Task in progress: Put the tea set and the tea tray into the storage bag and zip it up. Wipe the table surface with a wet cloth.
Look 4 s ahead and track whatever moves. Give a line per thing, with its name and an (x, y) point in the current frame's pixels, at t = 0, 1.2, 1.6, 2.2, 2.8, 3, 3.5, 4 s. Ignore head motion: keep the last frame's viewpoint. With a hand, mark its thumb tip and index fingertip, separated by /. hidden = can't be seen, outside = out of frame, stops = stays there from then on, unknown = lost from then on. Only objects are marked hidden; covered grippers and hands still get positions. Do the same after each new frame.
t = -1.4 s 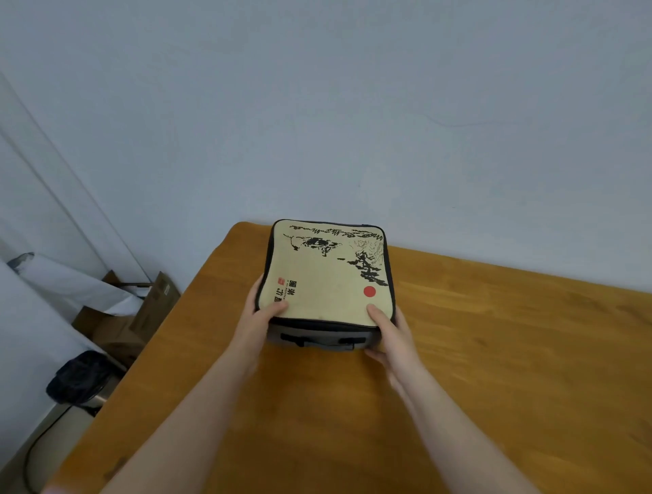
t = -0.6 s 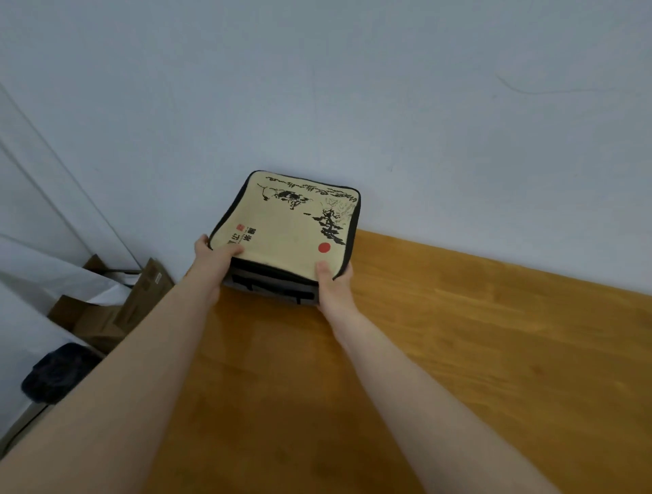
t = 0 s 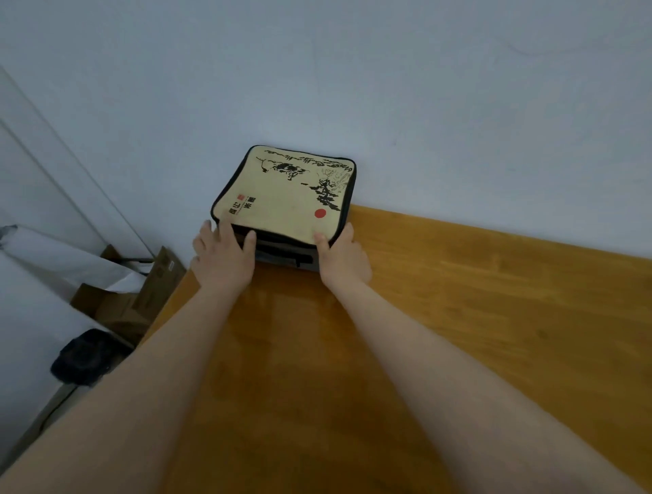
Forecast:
gray storage bag with beige printed lid: (285, 204) (293, 244) (293, 244) hidden hidden hidden hidden hidden
left hand: (250, 229)/(221, 210) outside unknown

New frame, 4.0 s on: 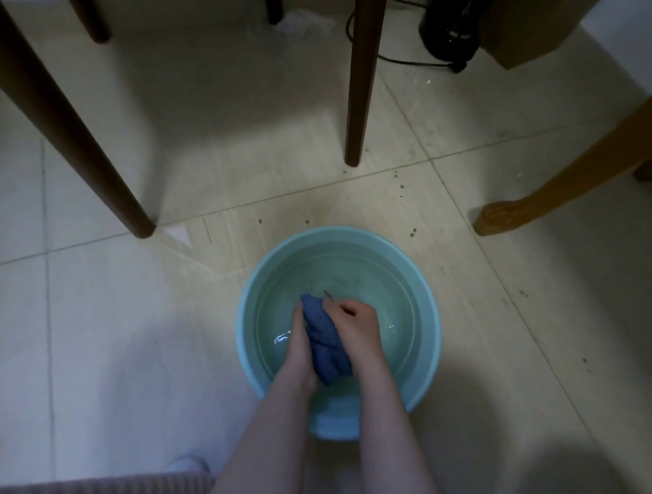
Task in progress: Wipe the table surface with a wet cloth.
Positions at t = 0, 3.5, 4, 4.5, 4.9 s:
blue cloth: (326, 340) (338, 271) (351, 281) (343, 300) (352, 305)
left hand: (305, 305)/(337, 315) (371, 267)/(346, 282) (357, 260)/(355, 298) (351, 244)/(347, 263) (359, 267)/(370, 286)

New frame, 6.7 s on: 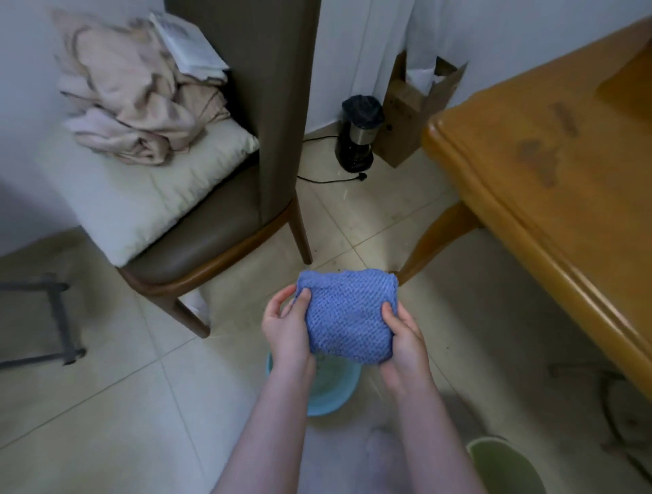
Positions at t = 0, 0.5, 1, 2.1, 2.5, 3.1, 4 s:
blue cloth: (347, 315) (390, 247) (557, 195) outside (651, 117) (636, 75) (560, 92)
left hand: (310, 292)/(299, 287) (330, 196)/(320, 188) (498, 123)/(499, 91) (530, 99)/(538, 86) (531, 90)/(533, 83) (533, 83)/(534, 50) (490, 72)/(493, 33)
right hand: (379, 304)/(370, 287) (454, 235)/(440, 209) (602, 189)/(604, 178) (644, 101)/(640, 106) (623, 95)/(644, 88) (613, 58)/(630, 48) (545, 76)/(543, 61)

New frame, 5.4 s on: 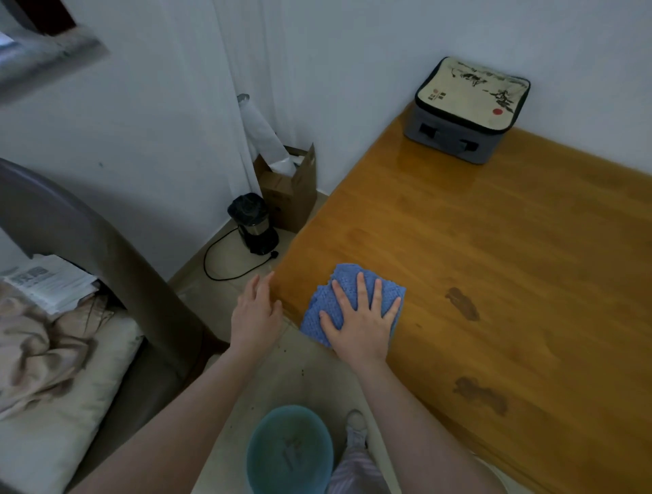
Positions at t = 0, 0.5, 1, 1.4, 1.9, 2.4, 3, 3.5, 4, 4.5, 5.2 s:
blue cloth: (354, 307) (357, 254) (345, 215) (332, 238) (341, 302) (393, 350) (418, 323) (451, 293) (450, 325) (428, 373) (496, 414)
left hand: (278, 299)/(269, 270) (283, 249)/(285, 243) (276, 251)/(275, 241) (275, 250)/(271, 239) (285, 296)/(278, 281) (312, 352)/(298, 327) (360, 317)/(352, 290) (374, 300)/(364, 275) (366, 316)/(351, 291) (369, 369)/(356, 336) (406, 408)/(384, 372)
right hand: (323, 310)/(337, 281) (332, 251)/(347, 229) (322, 215)/(330, 195) (311, 241)/(310, 218) (321, 308)/(315, 282) (365, 367)/(367, 325) (392, 329)/(398, 296) (429, 294)/(430, 267) (436, 320)/(428, 297) (394, 390)/(397, 342) (471, 434)/(469, 381)

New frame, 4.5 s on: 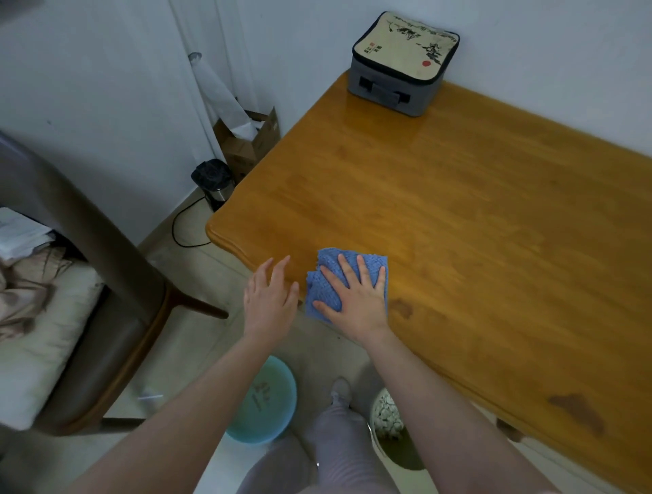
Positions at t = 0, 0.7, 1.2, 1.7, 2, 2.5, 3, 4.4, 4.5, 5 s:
blue cloth: (347, 286) (402, 315) (447, 339) (440, 331) (430, 321) (417, 277) (444, 318) (505, 321) (505, 318) (500, 302)
left hand: (294, 281)/(284, 256) (322, 308)/(306, 282) (358, 324)/(338, 302) (373, 311)/(359, 287) (370, 301)/(362, 277) (374, 286)/(372, 260) (393, 307)/(381, 279) (490, 306)/(496, 314) (498, 303)/(493, 307) (476, 261)/(486, 262)
right hand: (317, 299)/(324, 265) (379, 331)/(383, 293) (421, 362)/(425, 320) (413, 353)/(418, 311) (403, 340)/(411, 301) (401, 282)/(401, 256) (437, 323)/(424, 297) (515, 293)/(482, 291) (517, 289)/(477, 294) (541, 293)/(495, 287)

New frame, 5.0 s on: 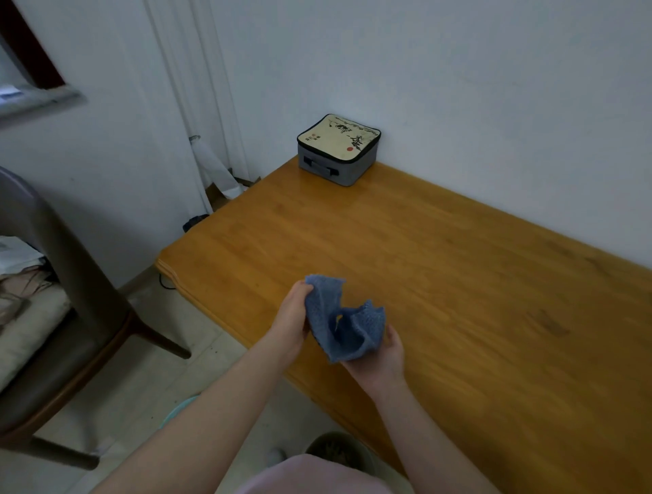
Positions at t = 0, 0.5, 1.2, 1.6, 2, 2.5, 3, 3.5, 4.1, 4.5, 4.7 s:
blue cloth: (342, 323) (340, 296) (327, 295) (341, 311) (348, 304) (335, 271) (335, 319) (334, 330) (326, 287) (358, 262) (377, 252)
left hand: (312, 285)/(325, 288) (313, 247)/(335, 245) (299, 238)/(322, 240) (312, 303)/(300, 287) (312, 295)/(311, 281) (310, 250)/(308, 248) (298, 340)/(303, 336) (292, 325)/(302, 309) (295, 279)/(297, 263) (325, 263)/(328, 248) (348, 251)/(349, 235)
right hand: (382, 321)/(351, 315) (362, 341)/(358, 335) (340, 294)/(338, 284) (341, 289)/(346, 282) (353, 286)/(378, 277) (360, 255)/(363, 259) (353, 355)/(366, 352) (306, 328)/(312, 315) (293, 283)/(304, 264) (329, 255)/(339, 238) (350, 245)/(358, 229)

